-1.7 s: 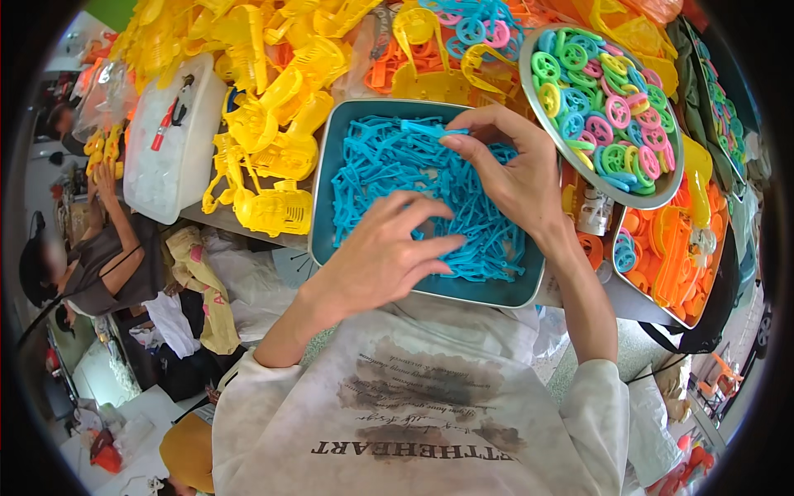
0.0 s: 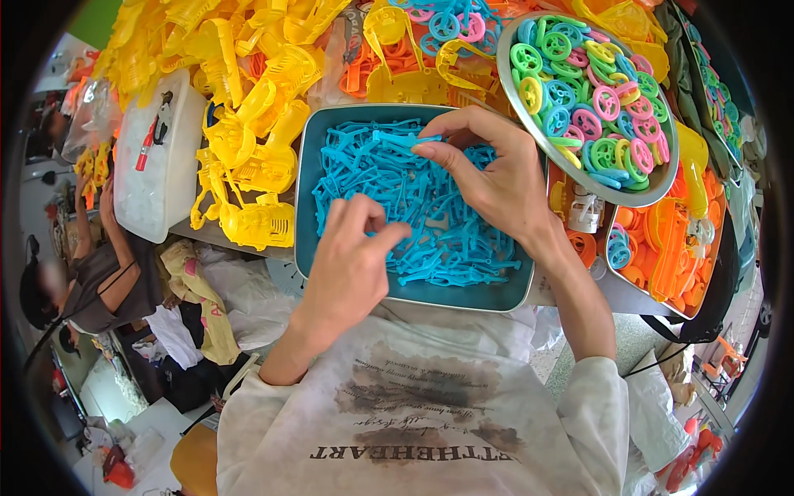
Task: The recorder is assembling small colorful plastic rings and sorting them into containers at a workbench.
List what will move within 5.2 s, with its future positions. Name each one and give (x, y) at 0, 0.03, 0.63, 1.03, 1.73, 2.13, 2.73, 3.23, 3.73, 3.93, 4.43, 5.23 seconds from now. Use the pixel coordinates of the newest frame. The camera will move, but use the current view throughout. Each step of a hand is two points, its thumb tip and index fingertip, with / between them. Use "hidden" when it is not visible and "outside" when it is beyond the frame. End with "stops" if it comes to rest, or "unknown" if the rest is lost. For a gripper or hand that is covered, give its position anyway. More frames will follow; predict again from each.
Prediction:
blue plastic toy bicycle frame: (407, 143) (408, 142) (407, 141) (419, 137) (420, 160) (424, 169) (423, 169) (421, 168) (421, 164) (419, 170) (418, 158) (425, 162)
left hand: (375, 247)/(407, 226) (380, 246)/(409, 226) (427, 232)/(441, 216) (413, 228)/(418, 214) (404, 153)/(396, 140) (406, 159)/(406, 144) (409, 156)/(407, 144) (403, 153)/(404, 153) (407, 152)/(400, 160) (405, 156)/(397, 166) (398, 157)/(399, 150) (399, 176)/(405, 148)
right hand: (423, 154)/(427, 137) (423, 154)/(427, 138) (426, 150)/(424, 132) (436, 139)/(423, 131) (437, 176)/(427, 167) (436, 184)/(431, 175) (441, 172)/(435, 168) (448, 174)/(433, 168) (441, 170)/(436, 166) (437, 175)/(433, 172) (438, 166)/(436, 157) (446, 173)/(436, 171)

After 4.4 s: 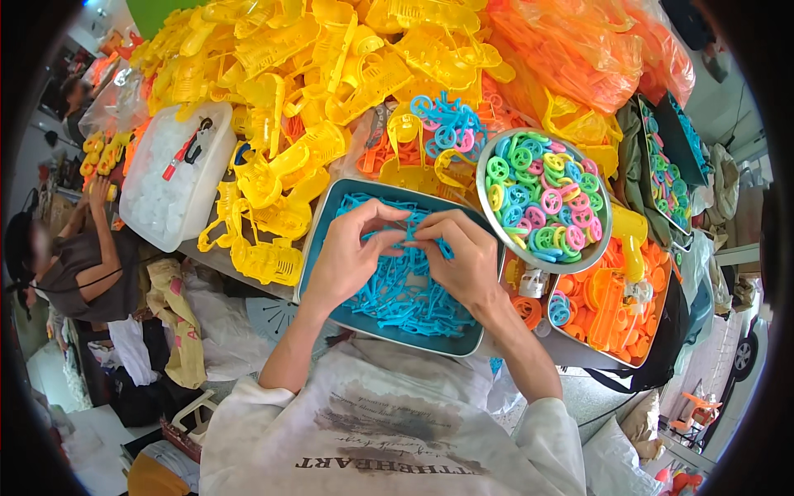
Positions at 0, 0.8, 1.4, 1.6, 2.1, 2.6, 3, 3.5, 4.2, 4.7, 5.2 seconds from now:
blue plastic toy bicycle frame: (411, 232) (415, 236) (412, 219) (414, 214) (412, 215) (411, 214) (408, 221) (410, 223) (415, 223) (414, 225) (410, 229)
left hand: (396, 229)/(398, 224) (395, 243)/(403, 223) (366, 239)/(368, 218) (381, 284)/(388, 271) (384, 288)/(395, 278) (405, 291)/(409, 281) (386, 226)/(385, 216) (386, 224)/(393, 218) stops
right hand: (424, 239)/(424, 233) (429, 246)/(423, 243) (422, 229)/(418, 209) (426, 224)/(421, 209) (428, 222)/(420, 206) (426, 223)/(419, 207) (419, 230)/(417, 217) (420, 233)/(415, 221) (421, 233)/(417, 217) (424, 235)/(416, 221) (429, 236)/(411, 225)

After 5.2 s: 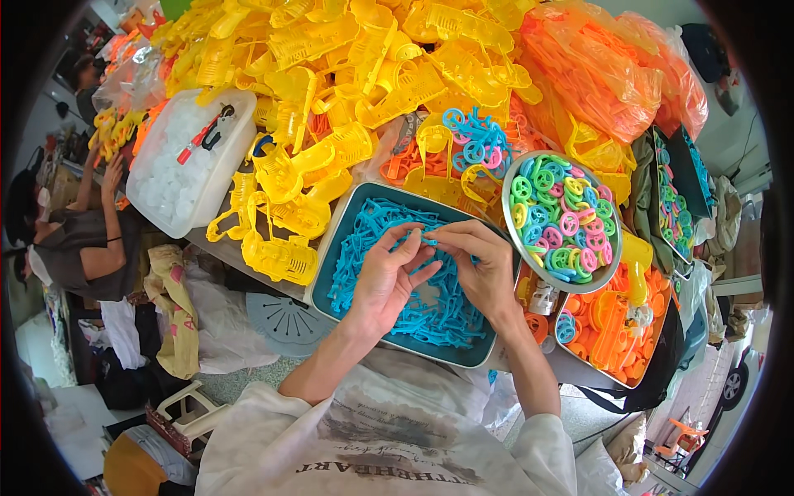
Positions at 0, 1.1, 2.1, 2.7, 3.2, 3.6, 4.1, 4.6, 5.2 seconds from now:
blue plastic toy bicycle frame: (429, 239) (439, 243) (436, 227) (426, 246) (423, 249) (425, 255) (418, 255) (418, 259) (418, 262)
left hand: (413, 234)/(416, 226) (423, 234)/(430, 242) (409, 285)/(410, 280) (407, 245)/(417, 235) (403, 257)/(421, 241) (412, 261)/(422, 249) (408, 249)/(411, 241) (402, 250)/(417, 247) (402, 249)/(415, 248)
right hand: (447, 247)/(433, 235) (445, 250)/(434, 234) (438, 238)/(438, 230) (423, 262)/(421, 250) (423, 263)/(422, 250) (424, 268)/(423, 255) (419, 270)/(419, 260) (418, 273)/(417, 263) (417, 274)/(415, 266)

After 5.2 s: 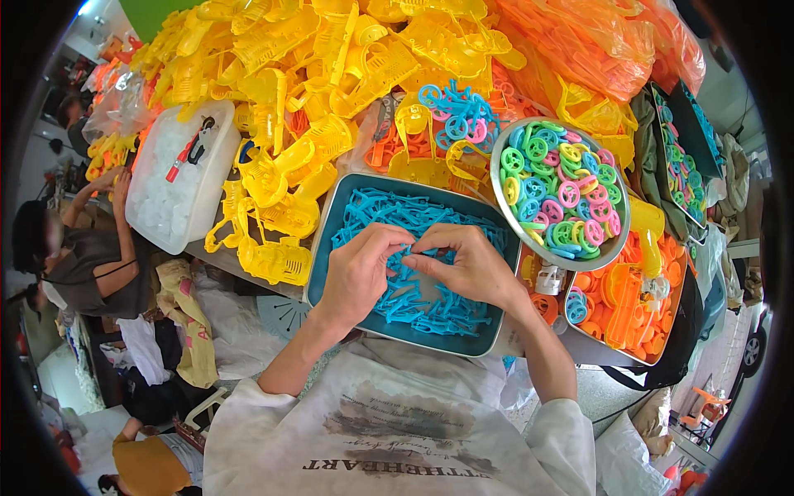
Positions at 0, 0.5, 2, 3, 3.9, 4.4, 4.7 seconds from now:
blue plastic toy bicycle frame: (411, 250) (411, 253) (413, 236) (415, 235) hidden hidden (432, 222)
light blue plastic wheel: hidden hidden hidden hidden hidden (526, 157) (404, 219)
left hand: (392, 239)/(406, 236) (387, 248)/(405, 241) (409, 246)/(413, 217) (406, 227)/(421, 217) (498, 185)/(503, 170) (518, 162)/(509, 147) (402, 216)/(396, 208)
right hand: (411, 264)/(409, 255) (411, 266)/(412, 257) (426, 245)/(417, 234) (423, 241)/(415, 249) (418, 245)/(415, 231) (425, 230)/(427, 211) (425, 227)/(422, 218)

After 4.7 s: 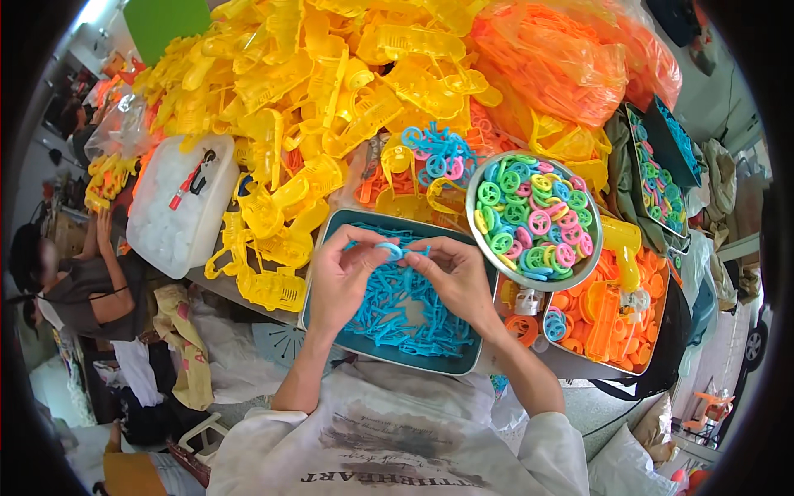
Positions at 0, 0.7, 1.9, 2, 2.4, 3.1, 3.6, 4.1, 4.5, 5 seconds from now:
blue plastic toy bicycle frame: (416, 253) (418, 254) (419, 270) (417, 269) (405, 255) (419, 261) (432, 255) (422, 259) (418, 266) (430, 258)
light blue plastic wheel: (390, 250) (392, 254) (402, 251) (400, 250) (383, 249) (401, 256) (408, 249) (394, 254) (396, 257) (405, 254)
left hand: (387, 247)/(382, 240) (389, 252)/(383, 249) (397, 249)/(391, 250) (396, 249)/(391, 249) (381, 245)/(376, 245) (391, 250)/(396, 241) (399, 249)/(403, 239) (386, 251)/(390, 242) (388, 253)/(393, 244) (399, 255)/(400, 244)
right hand: (409, 258)/(407, 249) (410, 254)/(403, 263) (412, 247)/(400, 267) (412, 247)/(400, 267) (410, 268)/(413, 245) (415, 267)/(417, 258) (421, 256)/(420, 257) (416, 259)/(414, 257) (411, 270)/(412, 261) (417, 261)/(415, 265)

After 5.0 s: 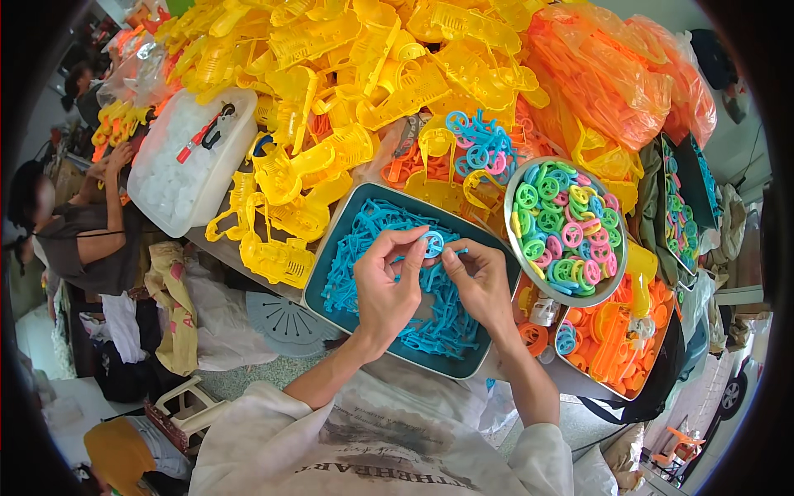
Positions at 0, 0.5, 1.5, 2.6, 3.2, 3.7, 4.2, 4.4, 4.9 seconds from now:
blue plastic toy bicycle frame: (453, 252) (450, 252) (422, 245) hidden (408, 246) (399, 247) (414, 245) (420, 244) (435, 242)
light blue plastic wheel: (432, 244) (430, 243) (401, 237) (526, 224) (578, 339) (570, 343) stops
light blue plastic wheel: hidden hidden hidden hidden hidden hidden hidden (548, 217) (403, 231)
left hand: (426, 244)/(427, 233) (422, 242)/(422, 234) (410, 225)/(409, 204) (517, 231)/(535, 216) (560, 339)/(577, 331) (554, 341)/(570, 331) (534, 235)/(551, 231) (538, 214)/(543, 205) (395, 225)/(400, 213)
right hand: (440, 252)/(436, 256) (444, 254)/(446, 249) (422, 261)/(417, 238) (430, 268)/(430, 246) (408, 257)/(415, 242) (403, 260)/(408, 243) (420, 259)/(424, 245) (418, 260)/(419, 241) (439, 246)/(439, 238)

